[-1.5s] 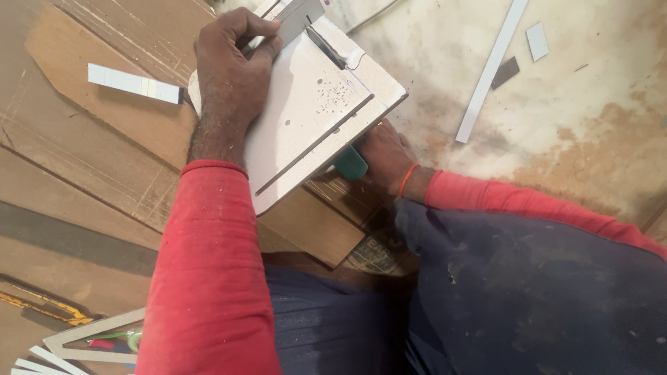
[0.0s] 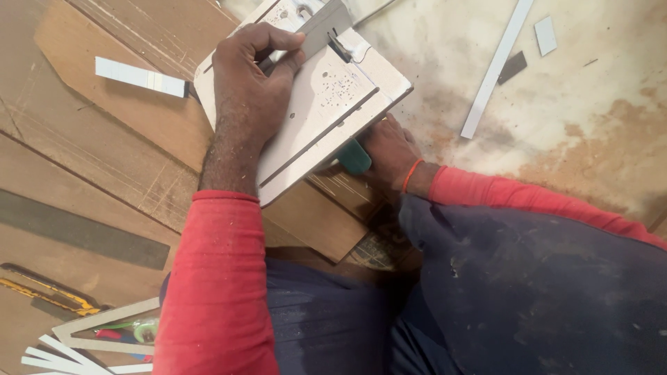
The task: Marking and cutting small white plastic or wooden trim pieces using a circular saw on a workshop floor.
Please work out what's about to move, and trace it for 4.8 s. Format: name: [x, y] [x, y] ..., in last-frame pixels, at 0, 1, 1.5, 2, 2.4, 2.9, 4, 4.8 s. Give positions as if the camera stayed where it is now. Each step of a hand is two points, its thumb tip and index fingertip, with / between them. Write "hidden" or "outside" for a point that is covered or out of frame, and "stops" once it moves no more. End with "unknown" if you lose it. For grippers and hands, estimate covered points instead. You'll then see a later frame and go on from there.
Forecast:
taped bundle of grey-white laminate strips: [311, 34] [307, 26] [303, 22] [293, 21] [302, 27] [316, 37] [299, 23] [311, 28]
left hand: [299, 53]/[298, 42] [295, 46]/[293, 37] [290, 40]/[288, 35] [279, 38]/[278, 32] [289, 47]/[287, 38] [301, 60]/[300, 49] [289, 39]/[287, 30] [297, 48]/[295, 41]
right hand: [349, 166]/[346, 131] [348, 167]/[345, 133] [353, 167]/[354, 149] [350, 168]/[347, 138] [347, 166]/[347, 135] [349, 169]/[345, 137] [345, 165]/[344, 140] [349, 166]/[349, 143]

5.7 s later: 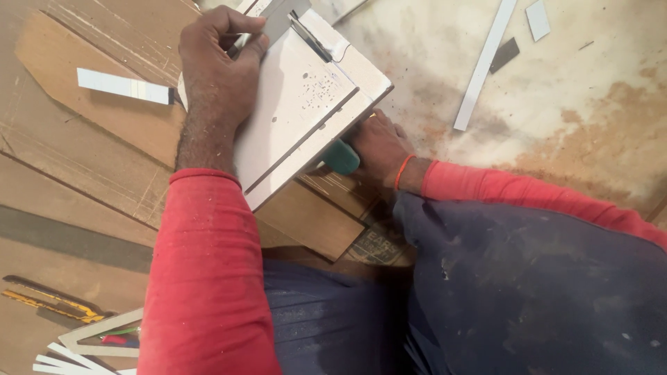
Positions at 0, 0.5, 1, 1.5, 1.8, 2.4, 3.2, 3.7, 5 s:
taped bundle of grey-white laminate strips: [274, 22] [274, 23] [288, 32] [272, 19] [271, 20] [279, 29] [282, 27] [279, 23] [280, 22]
left hand: [263, 37]/[260, 28] [262, 39]/[258, 32] [274, 51]/[270, 43] [263, 39]/[257, 30] [260, 39]/[256, 32] [268, 46]/[263, 41] [269, 42]/[265, 38] [268, 39]/[265, 28] [268, 37]/[265, 29]
right hand: [341, 167]/[340, 145] [341, 165]/[339, 140] [340, 164]/[339, 137] [344, 163]/[342, 144] [342, 162]/[340, 139] [339, 163]/[336, 131] stops

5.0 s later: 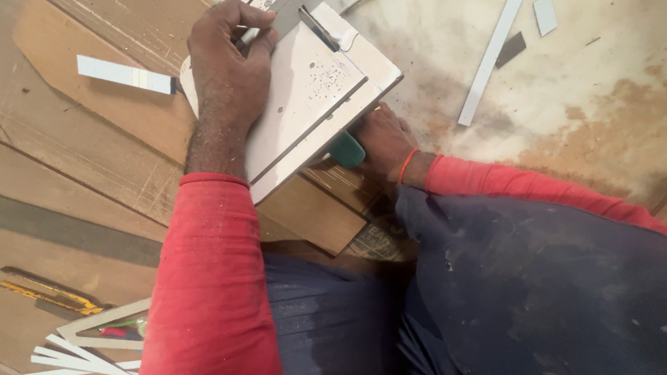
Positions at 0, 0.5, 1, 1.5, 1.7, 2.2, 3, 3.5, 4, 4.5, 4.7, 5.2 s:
taped bundle of grey-white laminate strips: [283, 15] [289, 16] [293, 17] [289, 24] [284, 26] [295, 24] [289, 20] [260, 18] [242, 30] [226, 33] stops
left hand: [271, 30]/[268, 21] [276, 31]/[272, 22] [279, 33]/[277, 25] [276, 41]/[270, 36] [273, 41]/[268, 37] [280, 44]/[273, 36] [279, 36]/[273, 26] [250, 25]/[245, 18] [225, 35]/[222, 19] [196, 31]/[215, 23] [194, 31]/[216, 23] [202, 24]/[233, 33]
right hand: [341, 158]/[336, 124] [344, 156]/[340, 127] [342, 155]/[338, 126] [342, 156]/[337, 130] [338, 159]/[336, 128] [343, 157]/[337, 128] [340, 159]/[336, 124] [352, 150]/[348, 135] [351, 150]/[345, 134] stops

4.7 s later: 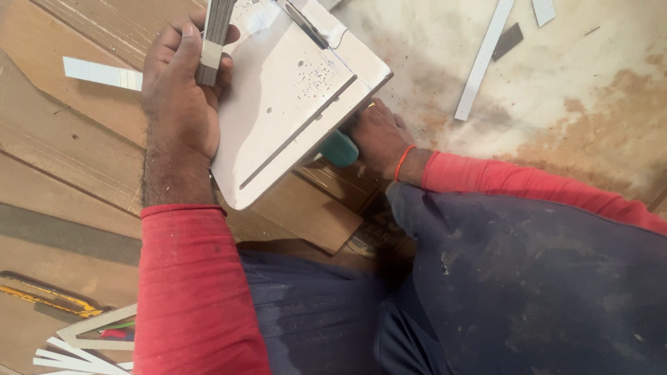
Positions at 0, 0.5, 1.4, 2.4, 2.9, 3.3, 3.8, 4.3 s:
taped bundle of grey-white laminate strips: [217, 29] [221, 29] [248, 27] [265, 8] [268, 4] [270, 5] stops
left hand: [184, 26]/[207, 17] [191, 19]/[224, 28] [231, 54]/[221, 24] [261, 14]/[249, 4] [258, 6]/outside [261, 6]/outside stops

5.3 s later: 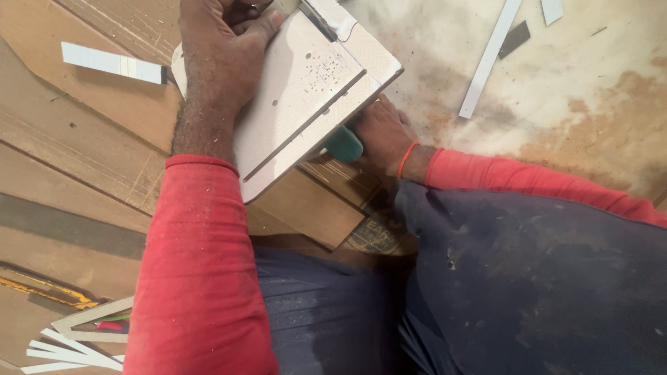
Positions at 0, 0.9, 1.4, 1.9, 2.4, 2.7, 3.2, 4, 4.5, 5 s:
taped bundle of grey-white laminate strips: [286, 6] [296, 11] [270, 1] [265, 1] [267, 3] [268, 3] [271, 5] [282, 10] [297, 18] [291, 11]
left hand: [276, 11]/outside [286, 19]/[280, 6] [262, 1]/outside [256, 1]/outside [258, 4]/outside [259, 7]/outside [264, 13]/outside [275, 17]/[266, 3] [288, 26]/[284, 9] [283, 19]/[277, 3]

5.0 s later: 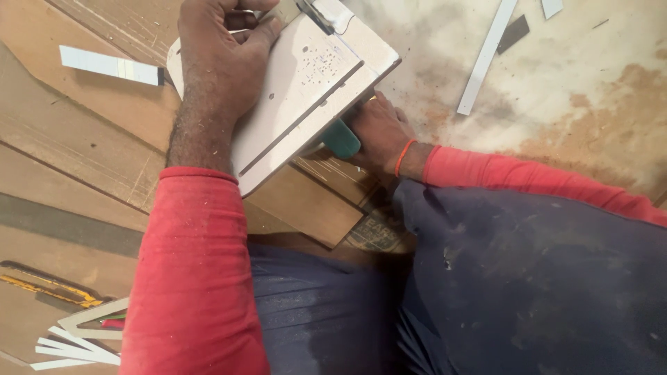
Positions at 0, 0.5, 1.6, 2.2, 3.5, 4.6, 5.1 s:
taped bundle of grey-white laminate strips: [287, 10] [270, 4] [274, 3] [284, 9] [274, 8] hidden [278, 10]
left hand: [279, 19]/[272, 2] [263, 4]/outside [260, 5]/outside [275, 15]/outside [266, 2]/outside outside/[255, 0] [270, 8]/outside
right hand: [337, 150]/[331, 123] [338, 150]/[332, 121] [335, 149]/[335, 118] [336, 150]/[335, 118] [338, 148]/[338, 122] [338, 150]/[341, 128] [334, 149]/[333, 110]

